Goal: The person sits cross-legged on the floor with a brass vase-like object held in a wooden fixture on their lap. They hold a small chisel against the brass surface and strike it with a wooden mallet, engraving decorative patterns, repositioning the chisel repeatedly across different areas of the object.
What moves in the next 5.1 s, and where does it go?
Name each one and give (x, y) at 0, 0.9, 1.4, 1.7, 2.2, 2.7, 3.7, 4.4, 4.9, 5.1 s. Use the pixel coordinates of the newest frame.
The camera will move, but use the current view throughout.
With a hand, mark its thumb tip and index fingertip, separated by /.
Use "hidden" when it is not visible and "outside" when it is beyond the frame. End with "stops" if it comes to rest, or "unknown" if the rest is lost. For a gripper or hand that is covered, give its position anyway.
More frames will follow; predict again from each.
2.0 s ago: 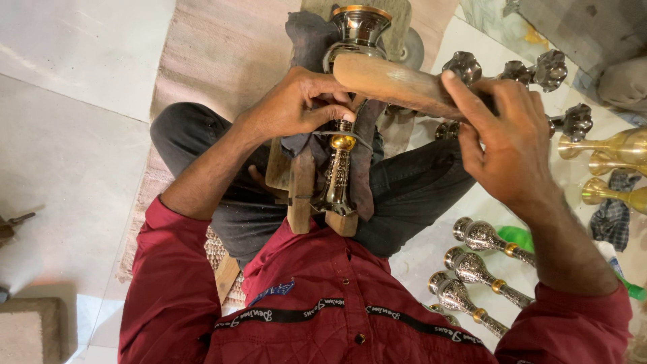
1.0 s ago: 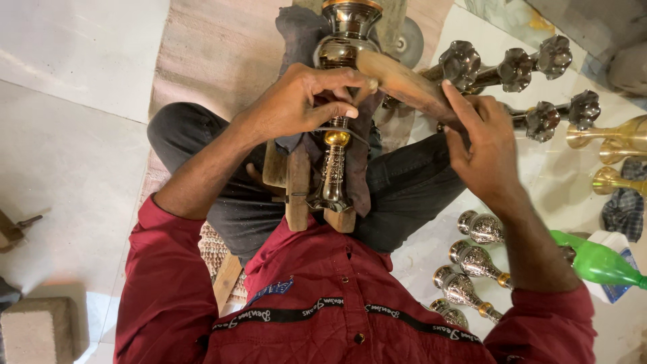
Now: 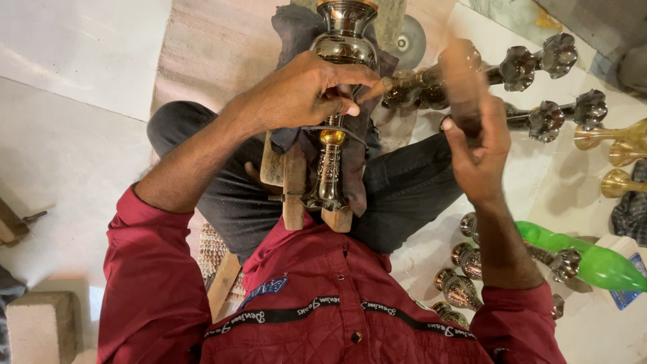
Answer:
flat wooden mallet: (462, 86) (405, 92) (424, 94) (446, 96) (402, 105) (401, 105) (444, 117) (430, 114) (449, 104) (438, 109)
small engraving chisel: (369, 94) (372, 90) (374, 90) (374, 91) (374, 86) (376, 104) stops
left hand: (356, 112)/(378, 80) (362, 106)/(383, 76) (359, 105)/(379, 79) (359, 105)/(376, 82) (363, 101)/(391, 73) (359, 102)/(384, 97) (362, 113)/(386, 97) (367, 115)/(388, 93) (362, 118)/(397, 96) (362, 117)/(397, 94)
right hand: (450, 123)/(464, 91) (420, 134)/(428, 88) (428, 127)/(446, 92) (428, 129)/(452, 87) (394, 135)/(412, 86) (375, 131)/(403, 74) (400, 126)/(449, 84) (406, 138)/(437, 92) (419, 135)/(457, 89) (433, 128)/(467, 89)

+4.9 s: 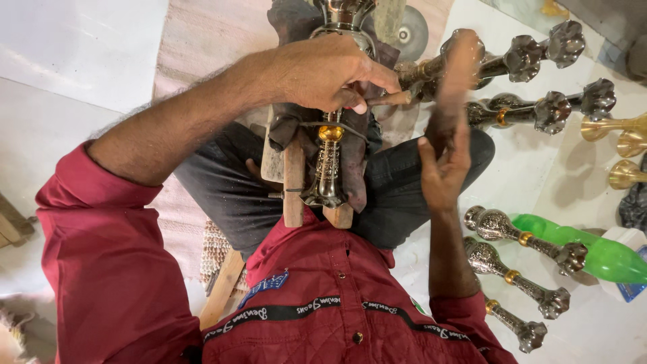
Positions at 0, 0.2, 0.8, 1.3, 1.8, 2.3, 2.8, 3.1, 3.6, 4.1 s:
flat wooden mallet: (452, 96) (440, 101) (469, 99) (423, 89) (448, 92) (474, 93) (431, 84) (422, 77) (407, 75) (444, 68)
small engraving chisel: (383, 99) (383, 99) (380, 94) (372, 95) (370, 99) (362, 98) (351, 81) (371, 86) (371, 79) (370, 77)
left hand: (363, 112)/(399, 89) (363, 111)/(399, 87) (362, 105)/(397, 78) (355, 105)/(390, 80) (351, 103)/(381, 87) (347, 103)/(373, 86) (349, 96)/(366, 65) (362, 104)/(381, 65) (360, 101)/(374, 65) (360, 97)/(372, 66)
right hand: (421, 128)/(460, 81) (436, 121)/(470, 80) (450, 128)/(493, 90) (444, 132)/(452, 88) (465, 135)/(484, 97) (466, 128)/(482, 89) (459, 134)/(467, 92) (427, 127)/(439, 81) (426, 110)/(435, 60) (435, 110)/(449, 60)

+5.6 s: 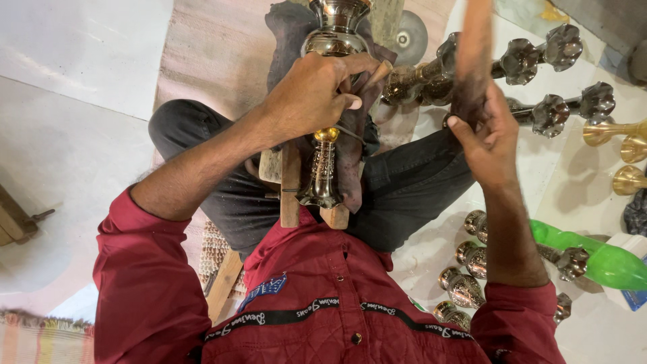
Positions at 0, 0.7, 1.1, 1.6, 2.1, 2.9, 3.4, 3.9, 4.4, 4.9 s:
flat wooden mallet: (472, 63) (466, 65) (477, 58) (480, 56) (468, 60) (453, 63) (454, 61) (503, 29) (468, 27) (436, 29)
small engraving chisel: (371, 81) (369, 79) (368, 79) (370, 79) (370, 79) (367, 78) (365, 78) (356, 81) stops
left hand: (358, 100)/(379, 69) (358, 102)/(377, 62) (360, 103)/(376, 64) (360, 103)/(377, 63) (359, 104)/(377, 59) (358, 101)/(373, 56) (359, 100)/(375, 55) (356, 99)/(369, 59) (358, 95)/(369, 53) (360, 95)/(368, 53)
right hand: (454, 118)/(477, 75) (465, 117)/(482, 68) (469, 116)/(486, 67) (480, 109)/(495, 60) (482, 106)/(496, 54) (499, 101)/(485, 56) (503, 85)/(492, 38) (494, 80)/(516, 21) (482, 73)/(468, 16) (486, 67)/(472, 8)

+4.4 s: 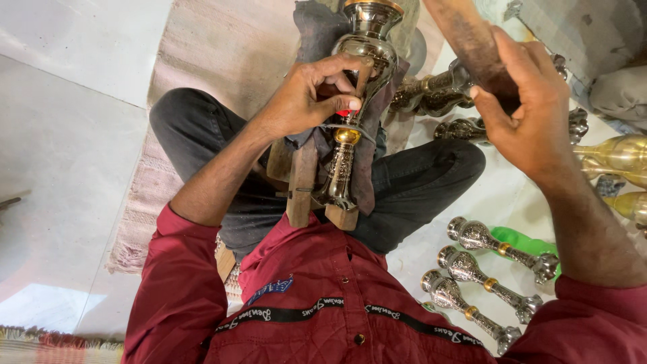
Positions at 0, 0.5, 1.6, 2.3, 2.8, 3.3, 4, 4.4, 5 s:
flat wooden mallet: (475, 45) (447, 45) (429, 36) (427, 34) (416, 43) (422, 47) (453, 50) (458, 49) (424, 66)
small engraving chisel: (361, 84) (359, 83) (355, 80) (354, 78) (351, 81) (350, 82) (353, 80) (349, 82) (346, 83)
left hand: (362, 99)/(377, 60) (365, 100)/(377, 59) (364, 97)/(374, 54) (364, 95)/(374, 48) (364, 98)/(373, 55) (360, 98)/(366, 53) (351, 101)/(355, 63) (344, 102)/(350, 68) (343, 101)/(346, 65)
right hand: (483, 90)/(477, 36) (488, 84)/(484, 29) (494, 74)/(473, 22) (494, 65)/(459, 16) (480, 68)/(456, 22) (488, 72)/(451, 35) (463, 88)/(475, 39) (463, 87)/(473, 35) (466, 95)/(461, 54)

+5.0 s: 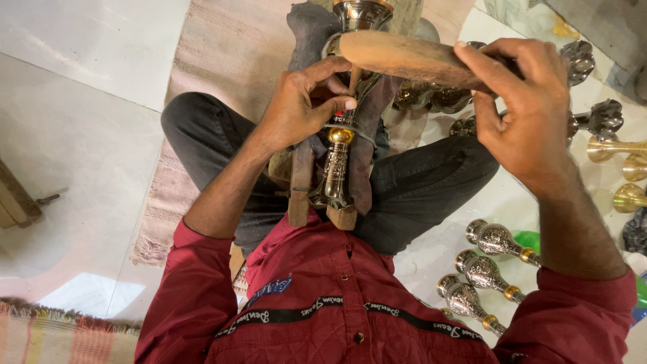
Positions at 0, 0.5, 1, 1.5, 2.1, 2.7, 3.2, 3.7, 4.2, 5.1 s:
flat wooden mallet: (430, 62) (424, 82) (412, 76) (467, 67) (473, 62) (443, 82) (485, 67) (479, 86) (427, 94) (478, 49)
small engraving chisel: (354, 82) (345, 67) (371, 81) (372, 80) (375, 79) (376, 80) (379, 81) (381, 82) (368, 77) (366, 77)
left hand: (350, 101)/(354, 65) (345, 89)/(349, 49) (361, 100)/(380, 57) (360, 102)/(379, 59) (360, 101)/(380, 61) (361, 101)/(384, 63) (363, 102)/(385, 64) (363, 102)/(387, 64) (358, 99)/(378, 57) (357, 98)/(370, 58)
right hand: (476, 90)/(467, 47) (443, 121)/(455, 80) (430, 119)/(442, 81) (464, 113)/(482, 61) (465, 117)/(482, 74) (460, 116)/(473, 74) (460, 116)/(482, 78) (465, 118)/(492, 75) (447, 131)/(456, 90) (485, 94)/(485, 43)

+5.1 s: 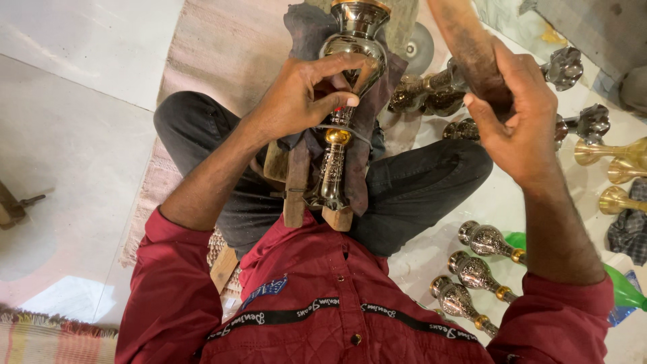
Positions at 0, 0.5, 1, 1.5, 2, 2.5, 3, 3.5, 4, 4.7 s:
flat wooden mallet: (472, 53) (443, 70) (451, 66) (485, 56) (470, 65) (445, 73) (431, 64) (422, 28) (419, 29) (423, 22)
small engraving chisel: (362, 79) (364, 81) (366, 82) (367, 84) (369, 86) (371, 85) (345, 78) (344, 74) (348, 75) (350, 74)
left hand: (353, 99)/(366, 60) (355, 99)/(370, 59) (357, 101)/(373, 63) (359, 102)/(375, 64) (360, 102)/(381, 70) (362, 99)/(383, 67) (353, 96)/(357, 48) (358, 90)/(359, 42) (362, 91)/(363, 43) (366, 92)/(371, 40)
right hand: (478, 97)/(479, 47) (479, 102)/(479, 57) (487, 101)/(487, 55) (484, 98)/(490, 52) (491, 103)/(505, 59) (484, 113)/(482, 72) (469, 105)/(463, 64) (483, 61)/outside (485, 48)/(437, 0) (484, 44)/outside

